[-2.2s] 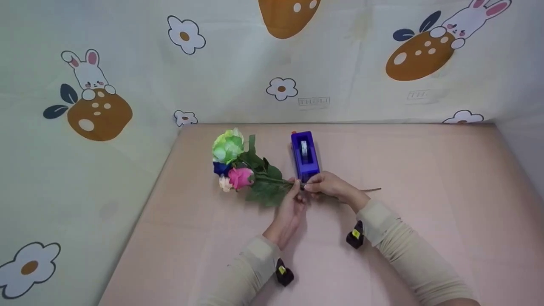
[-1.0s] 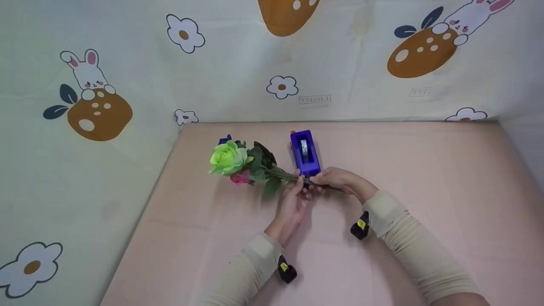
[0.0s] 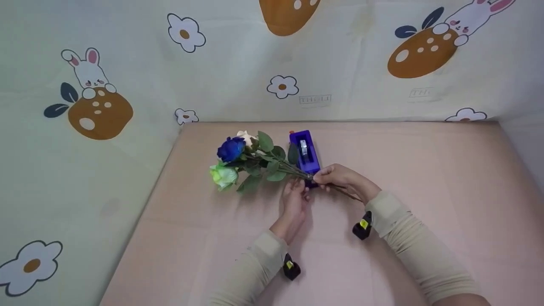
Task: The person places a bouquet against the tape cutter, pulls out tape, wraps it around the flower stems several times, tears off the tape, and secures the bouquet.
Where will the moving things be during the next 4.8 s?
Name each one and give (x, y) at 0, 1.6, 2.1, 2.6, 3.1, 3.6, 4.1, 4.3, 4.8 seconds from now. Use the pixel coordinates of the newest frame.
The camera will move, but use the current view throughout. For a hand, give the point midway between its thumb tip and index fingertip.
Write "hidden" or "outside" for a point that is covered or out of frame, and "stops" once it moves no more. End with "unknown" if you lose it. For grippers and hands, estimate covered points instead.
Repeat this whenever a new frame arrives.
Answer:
bouquet of artificial roses: (269, 165) (270, 175) (266, 182) (258, 185) (253, 179) (252, 178) (248, 184) (248, 184) (244, 193)
right hand: (310, 185) (314, 193) (313, 195) (313, 196) (311, 195) (311, 195) (312, 198) (312, 198) (314, 203)

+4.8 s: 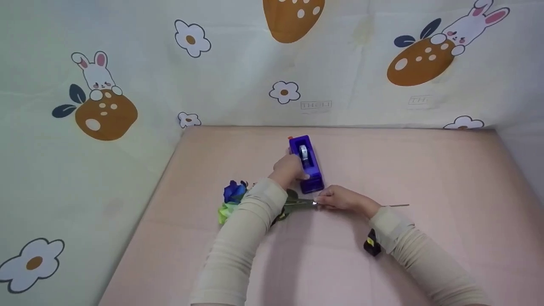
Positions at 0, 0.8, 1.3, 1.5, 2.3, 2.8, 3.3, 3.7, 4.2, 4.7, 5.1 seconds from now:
bouquet of artificial roses: (245, 196) (290, 204) (289, 155) (282, 144) (277, 147) (278, 141) (280, 142) (283, 139) (280, 139) (279, 143) (286, 141)
left hand: (300, 175) (242, 156) (256, 177) (288, 178) (304, 167) (305, 164) (304, 166) (305, 170) (305, 163) (308, 161) (308, 166)
right hand: (314, 207) (338, 202) (337, 176) (328, 170) (318, 161) (314, 168) (317, 164) (309, 173) (311, 167) (315, 162) (313, 171)

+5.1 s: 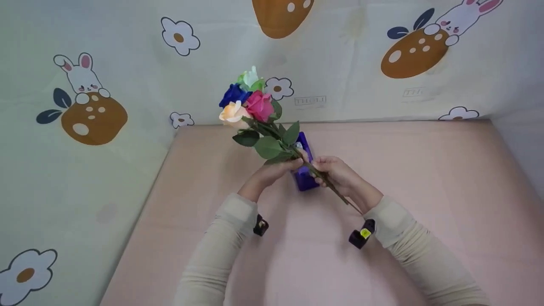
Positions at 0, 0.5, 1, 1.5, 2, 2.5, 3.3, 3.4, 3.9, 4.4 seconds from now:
bouquet of artificial roses: (280, 139) (278, 140) (282, 137) (283, 137) (280, 134) (289, 132) (293, 134) (292, 134) (300, 138) (315, 135)
left hand: (304, 163) (300, 153) (297, 156) (298, 160) (303, 156) (305, 157) (301, 161) (300, 161) (303, 164) (288, 159)
right hand: (309, 168) (310, 162) (308, 168) (306, 176) (305, 168) (306, 175) (298, 174) (299, 173) (299, 174) (313, 172)

